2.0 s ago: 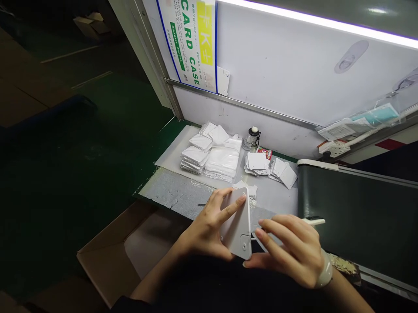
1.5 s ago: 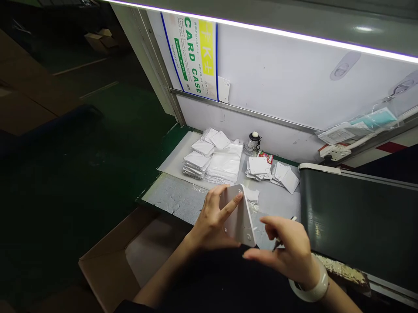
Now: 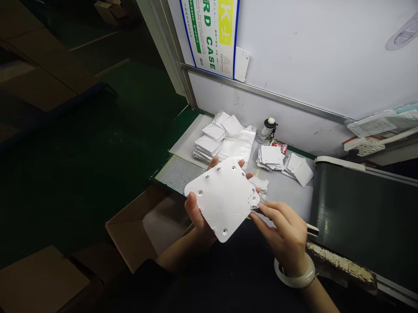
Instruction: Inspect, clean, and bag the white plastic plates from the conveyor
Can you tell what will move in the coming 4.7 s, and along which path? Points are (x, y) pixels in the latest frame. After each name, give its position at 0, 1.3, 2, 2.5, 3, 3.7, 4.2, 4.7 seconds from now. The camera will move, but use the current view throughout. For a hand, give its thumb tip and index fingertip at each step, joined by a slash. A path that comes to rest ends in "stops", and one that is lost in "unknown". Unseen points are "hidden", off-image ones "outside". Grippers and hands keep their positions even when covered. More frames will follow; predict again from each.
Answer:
white square plastic plate: (222, 198) (222, 198) (224, 198) (229, 198) (226, 194) (252, 216) (244, 215) (226, 177)
white-handled trimming knife: (308, 229) (295, 221) (291, 220) (291, 224) (262, 213) (295, 232) (271, 204) (264, 206)
left hand: (189, 188)/(216, 160) (199, 193)/(218, 166) (205, 188)/(224, 168) (216, 184)/(230, 167) (211, 177)/(223, 165) (245, 201)/(239, 192) (239, 199)/(234, 190) (225, 171)/(219, 171)
right hand: (256, 214)/(258, 209) (244, 224)/(245, 219) (242, 223)/(242, 218) (241, 225)/(242, 223) (245, 222)/(250, 205) (273, 218)/(273, 229) (263, 198)/(267, 207) (263, 208)/(259, 205)

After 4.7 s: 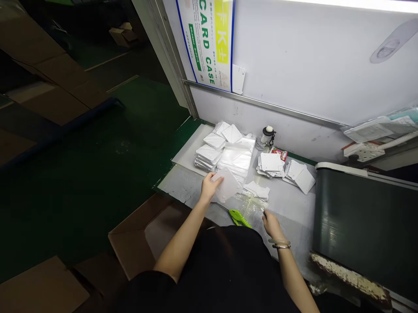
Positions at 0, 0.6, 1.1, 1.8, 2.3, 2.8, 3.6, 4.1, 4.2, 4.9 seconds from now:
white square plastic plate: (226, 185) (214, 188) (222, 188) stops
white square plastic plate: (270, 162) (270, 162) (270, 162) (276, 161) (265, 166) (245, 215) (264, 229) (255, 230) (250, 226) (246, 240)
white-handled trimming knife: (265, 214) (275, 218) (277, 221) (267, 217) (270, 218) (274, 200) (302, 218) (291, 210) (281, 210) (320, 228)
left hand: (224, 180)/(219, 179) (208, 184)/(208, 185) (219, 185)/(215, 182) (273, 175)/(274, 155) (270, 167)/(266, 161) (243, 200)/(239, 199) (245, 236)/(246, 233) (263, 282)/(254, 223) (263, 271)/(249, 220) (259, 267)/(242, 229)
right hand: (264, 216)/(261, 213) (273, 218)/(272, 217) (272, 218)/(271, 216) (263, 212)/(261, 216) (267, 211)/(266, 216) (270, 203)/(270, 198) (277, 223)/(299, 204) (273, 214)/(282, 200) (278, 217)/(272, 206) (249, 299)/(261, 219)

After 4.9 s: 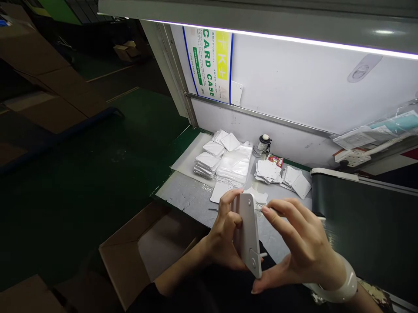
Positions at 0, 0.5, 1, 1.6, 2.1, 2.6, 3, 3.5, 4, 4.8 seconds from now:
white square plastic plate: (249, 234) (247, 232) (246, 230) (245, 227) (245, 226) (242, 219) (245, 221) (244, 218) (247, 219) (242, 201)
white-handled trimming knife: (313, 218) (319, 220) (326, 228) (328, 229) (324, 226) (321, 231) (321, 233) (319, 236) (315, 228) (296, 209)
left hand: (261, 263)/(245, 225) (256, 257)/(243, 226) (254, 253)/(241, 226) (254, 254)/(241, 225) (253, 251)/(240, 223) (251, 248)/(237, 218) (252, 250)/(237, 220) (250, 248)/(236, 218) (249, 246)/(238, 218) (231, 193)/(241, 188)
right hand: (254, 290)/(262, 212) (254, 283)/(263, 226) (252, 277)/(263, 227) (252, 270)/(264, 222) (253, 265)/(262, 224) (271, 248)/(265, 238) (267, 243)/(261, 234) (262, 245)/(256, 236) (261, 236)/(257, 228) (264, 221)/(259, 219)

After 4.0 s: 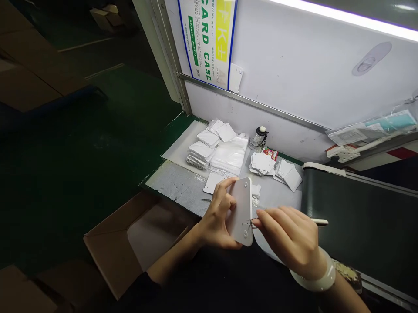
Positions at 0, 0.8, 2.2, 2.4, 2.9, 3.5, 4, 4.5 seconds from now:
white square plastic plate: (242, 211) (236, 193) (244, 248) (244, 249) (241, 240) (244, 234) (238, 222) (235, 206)
white-handled trimming knife: (314, 222) (293, 202) (278, 206) (279, 207) (301, 196) (306, 200) (303, 208) (311, 216)
left hand: (244, 238)/(234, 211) (228, 186)/(238, 181) (247, 253)/(232, 230) (247, 253)/(233, 230) (246, 241)/(231, 221) (252, 234)/(235, 211) (247, 228)/(228, 204) (242, 209)/(229, 191)
right hand: (258, 230)/(255, 222) (260, 214)/(255, 212) (258, 243)/(260, 223) (257, 243)/(260, 223) (256, 228)/(267, 228) (256, 225)/(267, 228) (253, 238)/(265, 237) (257, 239)/(269, 242)

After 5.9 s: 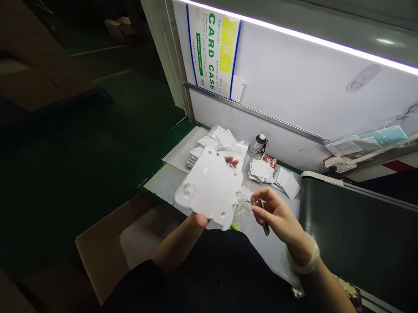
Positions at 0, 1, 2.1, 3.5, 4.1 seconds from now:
white square plastic plate: (210, 188) (217, 213) (216, 210) hidden (217, 199)
white-handled trimming knife: (263, 217) (283, 211) (283, 213) (280, 208) (280, 207)
left hand: (200, 219)/(231, 161) (162, 202)/(242, 185) (172, 198)/(249, 189) unknown
right hand: (253, 208)/(255, 203) (258, 232)/(261, 218) (256, 234)/(258, 219) (251, 223)/(256, 210) (253, 218)/(256, 211)

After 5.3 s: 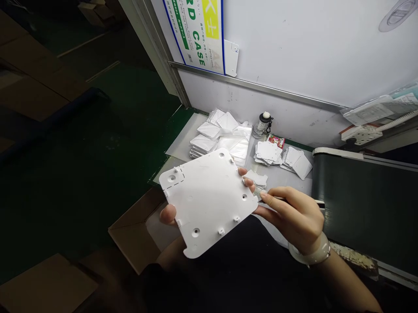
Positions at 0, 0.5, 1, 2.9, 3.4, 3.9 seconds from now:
white square plastic plate: (209, 201) (209, 200) (204, 204) hidden hidden (196, 214)
white-handled trimming knife: (282, 199) (282, 201) (278, 204) (262, 218) (260, 211) (255, 210)
left hand: (162, 205)/(223, 159) (166, 208)/(225, 155) (177, 235)/(221, 158) unknown
right hand: (258, 208)/(260, 200) (259, 206)/(259, 200) (254, 205)/(255, 196) (232, 245)/(243, 215) (240, 245)/(256, 205) (232, 260)/(254, 205)

